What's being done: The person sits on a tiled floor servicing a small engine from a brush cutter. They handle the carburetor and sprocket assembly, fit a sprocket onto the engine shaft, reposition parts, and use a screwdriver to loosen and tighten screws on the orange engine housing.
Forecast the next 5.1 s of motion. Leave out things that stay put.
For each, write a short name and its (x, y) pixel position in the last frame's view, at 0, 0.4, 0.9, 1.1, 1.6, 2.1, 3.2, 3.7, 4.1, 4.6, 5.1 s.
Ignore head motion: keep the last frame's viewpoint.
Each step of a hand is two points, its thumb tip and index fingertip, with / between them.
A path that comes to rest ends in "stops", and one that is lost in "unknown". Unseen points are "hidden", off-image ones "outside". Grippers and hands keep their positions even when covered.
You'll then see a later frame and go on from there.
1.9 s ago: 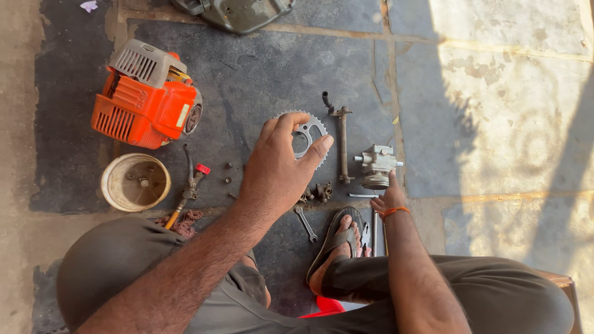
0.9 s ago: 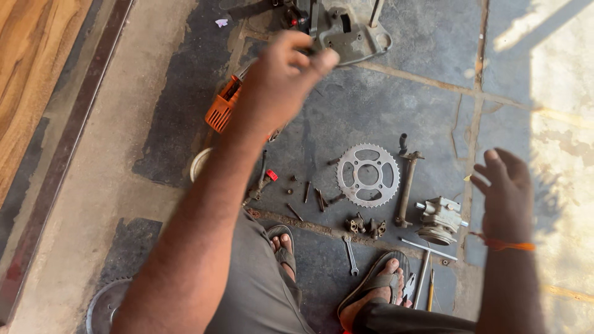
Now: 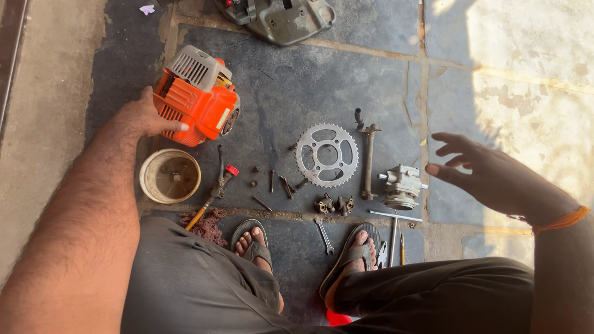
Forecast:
orange and grey brush cutter engine: (196, 96) (199, 97) (200, 98) (211, 105) (219, 113) (223, 113) (226, 115) (266, 92) (338, 153) (346, 136) (340, 138)
left hand: (193, 131)/(147, 82) (199, 129)/(160, 86) (216, 128)/(167, 94) (233, 111)/(192, 109) (214, 101)/(186, 53) (206, 120)/(233, 67) (224, 127)/(216, 74) (263, 115)/(269, 40) (333, 170)/(341, 101) (350, 152)/(340, 83) (342, 158)/(337, 83)
right hand: (427, 171)/(439, 143) (420, 168)/(431, 142) (420, 174)/(426, 144) (415, 175)/(422, 147) (410, 177)/(417, 148) (402, 177)/(405, 147) (407, 168)/(408, 136) (379, 112)/(364, 118) (415, 123)/(363, 133) (415, 104)/(378, 119) (403, 115)/(383, 123)

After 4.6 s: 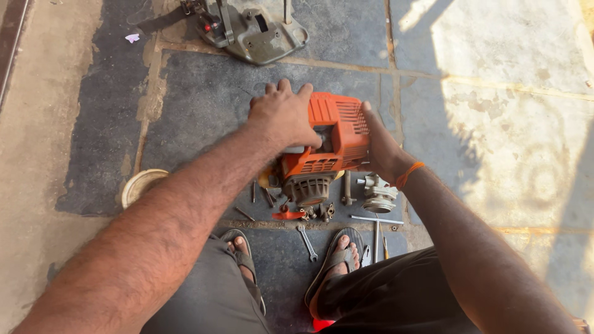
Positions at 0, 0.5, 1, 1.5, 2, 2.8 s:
orange and grey brush cutter engine: (316, 141) (309, 144) (304, 142) stops
left hand: (313, 153)/(300, 90) (307, 160)/(298, 90) (306, 167)/(298, 97) (295, 178)/(296, 101) (296, 173)/(294, 100) (293, 166)/(276, 105)
right hand: (367, 105)/(341, 122) (357, 115)/(347, 127) (350, 140)/(354, 138) (385, 183)/(393, 160) (519, 239)/(459, 207) (409, 282)/(382, 272)

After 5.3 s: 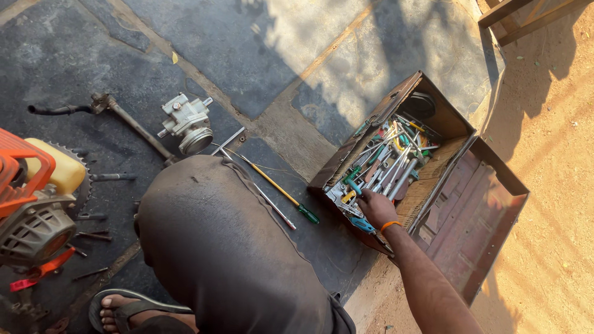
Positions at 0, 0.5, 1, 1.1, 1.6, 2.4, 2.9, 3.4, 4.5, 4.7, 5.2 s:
orange and grey brush cutter engine: (28, 197) (28, 197) (13, 159) (25, 153) (26, 151) (7, 147) outside outside outside outside outside
green T-handle screwdriver: (355, 187) (390, 149) (82, 248) (62, 281) (73, 264) (89, 233) (92, 229) (87, 228) (95, 231) (95, 229) (76, 231)
right hand: (356, 198)/(358, 197) (384, 156)/(366, 129) (72, 219)/(62, 211) (54, 283)/(42, 262) (77, 273)/(79, 281) (92, 242)/(90, 244) (97, 236)/(94, 239) (90, 235)/(86, 236) (104, 229)/(100, 243) (106, 228)/(101, 243) (91, 228)/(85, 249)

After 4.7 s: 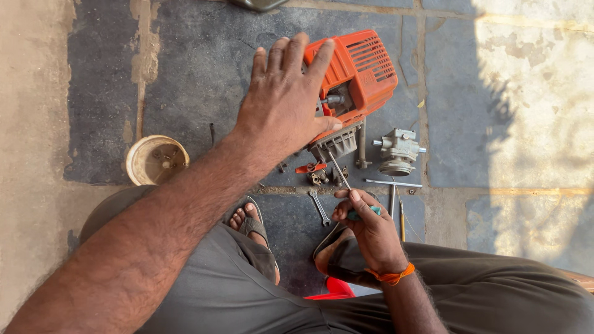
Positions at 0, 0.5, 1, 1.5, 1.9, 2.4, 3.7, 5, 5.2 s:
green T-handle screwdriver: (347, 186) (354, 183) (353, 184) (340, 182) (332, 183) (335, 178) stops
left hand: (338, 130)/(326, 42) (329, 155)/(338, 146) (337, 122)/(329, 122) (295, 57)/(294, 59) (295, 52)/(292, 60) (274, 37)/(285, 38) (339, 126)/(306, 38) (350, 91)/(309, 39) (347, 88)/(309, 39)
right hand: (357, 193)/(338, 196) (367, 192)/(344, 196) (363, 191)/(342, 195) (346, 189)/(329, 191) (337, 191)/(320, 191) (341, 185)/(323, 186) (333, 186)/(326, 196) (332, 183)/(322, 191) (328, 186)/(326, 189)

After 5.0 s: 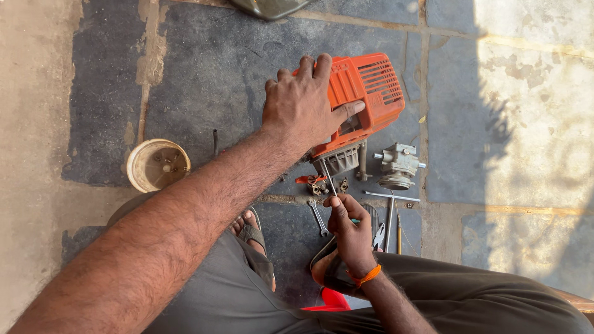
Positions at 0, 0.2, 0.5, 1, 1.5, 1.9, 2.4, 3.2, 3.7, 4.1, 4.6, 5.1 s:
green T-handle screwdriver: (335, 193) (334, 193) (329, 190) (336, 205) (333, 191) (339, 195) (337, 199) (336, 197) (337, 197) (336, 199) (337, 199) (352, 202)
left hand: (357, 113)/(320, 60) (355, 110)/(321, 60) (353, 110)/(319, 55) (355, 138)/(322, 103) (336, 186)/(331, 193) (338, 182)/(334, 185) (335, 184)/(336, 191) (335, 182)/(339, 189) (336, 182)/(339, 187) (335, 180)/(340, 186) (336, 179)/(340, 185) (347, 189)/(351, 192)
right hand: (335, 200)/(325, 207) (331, 202)/(329, 204) (321, 208)/(335, 198) (336, 223)/(345, 192) (331, 231)/(344, 201) (371, 207)/(330, 229) (364, 212)/(338, 229) (341, 221)/(343, 221) (343, 222)/(340, 222) (360, 212)/(329, 226) (350, 223)/(344, 210) (351, 217)/(344, 210)

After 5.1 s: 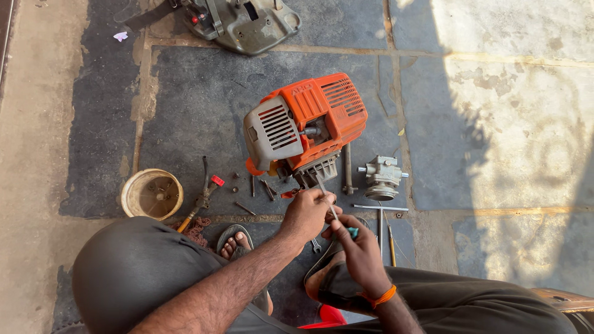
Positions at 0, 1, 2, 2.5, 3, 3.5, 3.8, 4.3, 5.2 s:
green T-handle screwdriver: (334, 211) (355, 189) (348, 186) (347, 187) (340, 190) (332, 194) (333, 195) (340, 197) (358, 205)
left hand: (328, 198)/(334, 202) (355, 181)/(348, 182) (321, 137)/(294, 73) (327, 145)/(302, 74) (322, 146)/(305, 76) (318, 150)/(310, 81) (325, 152)/(322, 80) (339, 151)/(326, 75) (324, 160)/(303, 71)
right hand: (333, 224)/(327, 218) (361, 194)/(348, 195) (352, 190)/(335, 188) (349, 188)/(334, 195) (342, 192)/(329, 200) (331, 198)/(322, 203) (329, 208)/(335, 202) (340, 208)/(353, 193) (350, 219)/(351, 208)

